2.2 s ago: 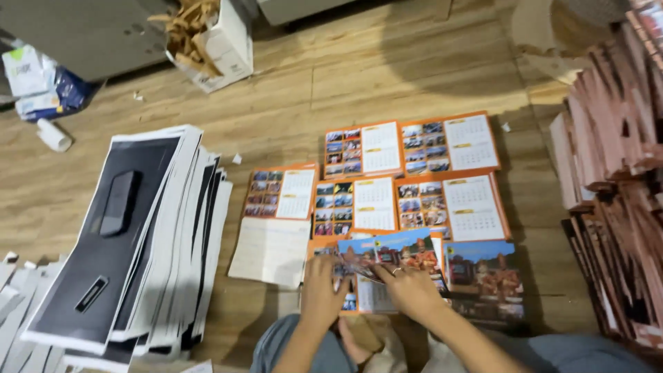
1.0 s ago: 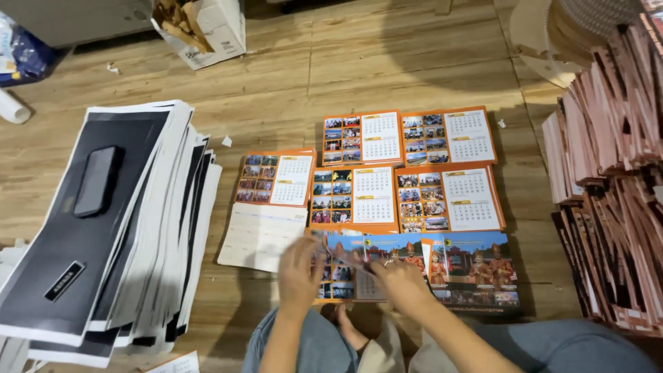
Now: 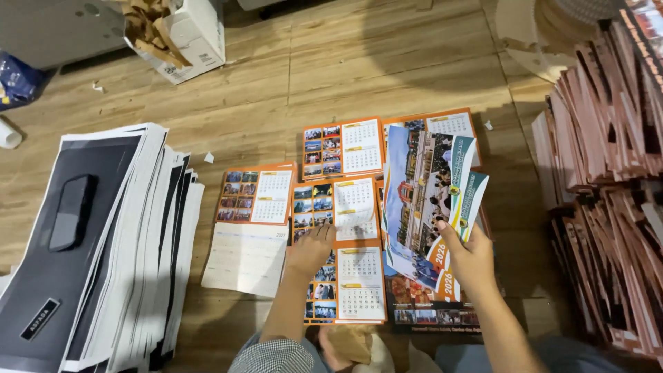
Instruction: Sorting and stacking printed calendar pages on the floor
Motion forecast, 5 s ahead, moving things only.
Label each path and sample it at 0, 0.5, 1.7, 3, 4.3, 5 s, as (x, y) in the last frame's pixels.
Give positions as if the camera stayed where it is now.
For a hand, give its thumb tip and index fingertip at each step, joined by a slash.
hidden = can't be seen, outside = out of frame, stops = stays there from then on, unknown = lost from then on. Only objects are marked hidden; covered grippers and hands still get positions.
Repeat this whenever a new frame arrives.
bundle of calendar pages with blue cover: (430, 207) (427, 198) (426, 197) (381, 240) stops
left hand: (330, 237)/(333, 230) (326, 233)/(333, 225) (331, 238)/(333, 231) (314, 168)/(313, 157) (324, 172)/(332, 157) (328, 169)/(330, 156)
right hand: (441, 224)/(443, 229) (439, 218)/(440, 222) (434, 215)/(438, 221) (388, 264)/(366, 249) (397, 265)/(367, 246) (398, 263)/(366, 243)

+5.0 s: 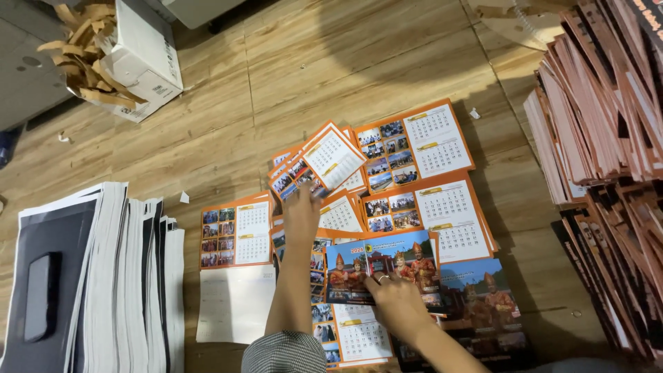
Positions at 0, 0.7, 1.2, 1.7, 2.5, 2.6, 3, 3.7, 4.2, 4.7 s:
bundle of calendar pages with blue cover: (383, 271) (338, 268) (359, 292) (361, 288) (361, 290) (360, 292) (359, 254) (373, 316) (363, 329) (371, 330)
orange-bordered calendar page: (236, 234) (236, 234) (236, 234) (236, 235) (232, 228) (219, 222) (214, 255) (350, 351) (348, 363) hidden
orange-bordered calendar page: (317, 166) (319, 329) hidden hidden hidden hidden hidden hidden hidden hidden
left hand: (312, 200)/(311, 186) (326, 348)/(338, 337) (307, 324)/(301, 324) (273, 258)/(257, 256) (233, 252)/(229, 253) (217, 251)/(213, 258) (217, 284)/(216, 291) (319, 357)/(323, 350) (335, 371)/(335, 348) (282, 337)/(256, 317)
right hand: (405, 302)/(367, 281) (382, 305)/(343, 279) (364, 325)/(354, 309) (373, 319)/(353, 310) (363, 322)/(352, 306) (361, 320)/(354, 306) (380, 296)/(380, 274) (382, 344)/(370, 331) (363, 362)/(358, 344) (375, 371)/(359, 344)

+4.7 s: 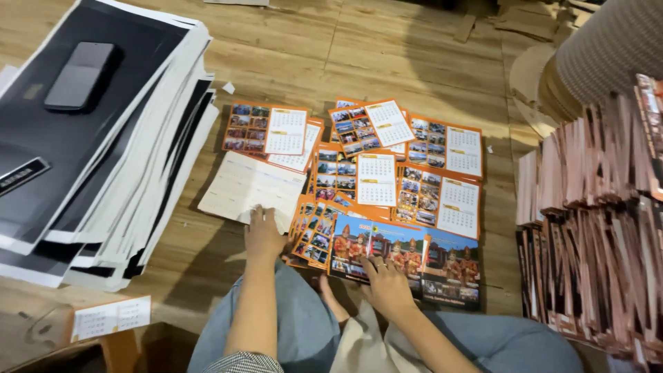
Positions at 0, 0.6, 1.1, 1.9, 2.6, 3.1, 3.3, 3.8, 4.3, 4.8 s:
bundle of calendar pages with blue cover: (377, 252) (405, 220) (418, 241) (411, 239) (409, 235) (434, 197) (384, 250) (393, 263) (408, 242) (401, 248)
white yearly calendar sheet: (252, 191) (250, 193) (251, 195) (272, 185) (319, 216) (358, 240) (347, 267) hidden hidden hidden
left hand: (288, 235)/(271, 211) (279, 227)/(279, 224) (287, 246)/(277, 211) (275, 202)/(276, 198) (305, 235)/(279, 232) (331, 246)/(315, 221) (318, 220)/(307, 230) (339, 242)/(325, 242) (360, 246)/(356, 240) (360, 246)/(357, 222)
right hand: (365, 285)/(364, 258) (429, 252)/(428, 241) (413, 266)/(410, 256) (413, 265)/(414, 256) (413, 262)/(414, 254) (444, 250)/(444, 240) (392, 287)/(384, 269) (412, 267)/(427, 259) (440, 256)/(455, 245) (422, 265)/(456, 238)

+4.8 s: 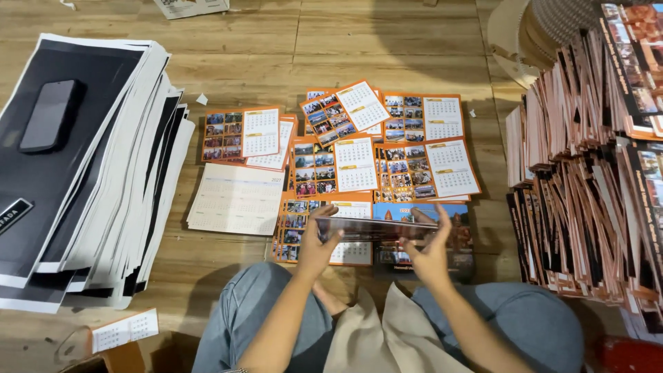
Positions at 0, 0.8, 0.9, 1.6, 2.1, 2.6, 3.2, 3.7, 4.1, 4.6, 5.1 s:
bundle of calendar pages with blue cover: (375, 228) outside outside outside (662, 199) stops
bundle of calendar pages with blue cover: hidden (422, 239) (422, 239) (422, 239) (422, 239) (422, 239) (419, 238) (457, 146) (467, 135) (435, 164) (434, 165)
left hand: (339, 231)/(331, 209) (336, 226)/(342, 218) (335, 225)/(341, 217) (337, 227)/(341, 223) (340, 230)/(343, 228) (341, 234)/(346, 233) (340, 233)/(345, 231) (343, 243)/(346, 232) (388, 223)/(392, 207) (394, 201)/(388, 200) (384, 200)/(389, 203)
right hand: (404, 241)/(434, 209) outside outside (596, 227)/outside (553, 213)/(611, 176) (437, 277)/(415, 240) (432, 261)/(432, 256) (479, 186)/(489, 183) (479, 175)/(472, 151) (429, 190)/(419, 177) (434, 200)/(422, 178)

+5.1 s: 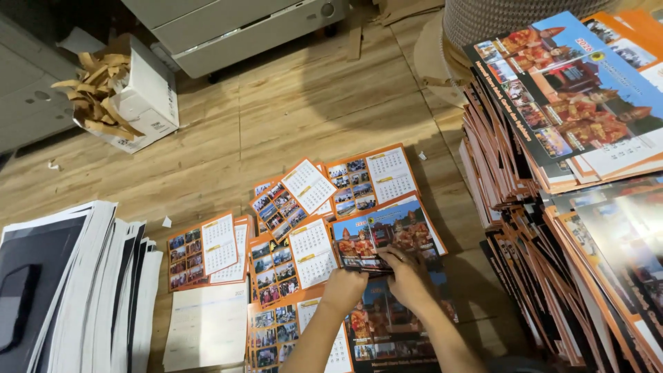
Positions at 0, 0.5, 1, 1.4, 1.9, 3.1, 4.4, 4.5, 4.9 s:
bundle of calendar pages with blue cover: (383, 238) (398, 238) (410, 204) (422, 200) (434, 202) (367, 243) (310, 323) stops
orange-bordered calendar page: (293, 198) (293, 198) (276, 198) stops
left hand: (351, 282)/(356, 285) (322, 227)/(309, 215) (289, 230)/(276, 221) (340, 214)/(345, 201) (352, 221)/(363, 211) (331, 282)/(327, 271) (281, 367)/(286, 366) (284, 364)/(282, 365) (219, 328)/(217, 314)
right hand: (395, 276)/(377, 255) (403, 267)/(388, 245) (410, 246)/(409, 229) (426, 227)/(426, 233) (435, 228)/(431, 259) (380, 255)/(375, 246) outside/(306, 336) (315, 361)/(306, 335) (324, 343)/(320, 339)

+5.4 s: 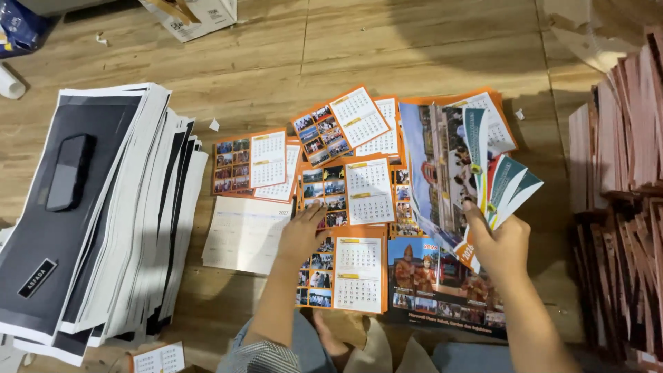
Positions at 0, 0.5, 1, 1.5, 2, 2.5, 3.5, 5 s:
bundle of calendar pages with blue cover: (456, 181) (466, 178) (467, 179) (476, 177) (396, 226) (399, 222) (402, 222) (397, 225)
left hand: (330, 234)/(325, 209) (323, 227)/(325, 217) (324, 226)/(327, 227) (327, 231)/(327, 228) (363, 257)/(367, 262) (368, 204)/(355, 215) (318, 174)/(306, 162) (280, 190)/(270, 179)
right hand: (470, 211)/(474, 226) (473, 205)/(477, 227) (476, 205)/(476, 223) (481, 208)/(481, 217) (392, 263)/(376, 242) (402, 257)/(382, 237) (424, 260)/(381, 237) (405, 261)/(386, 240)

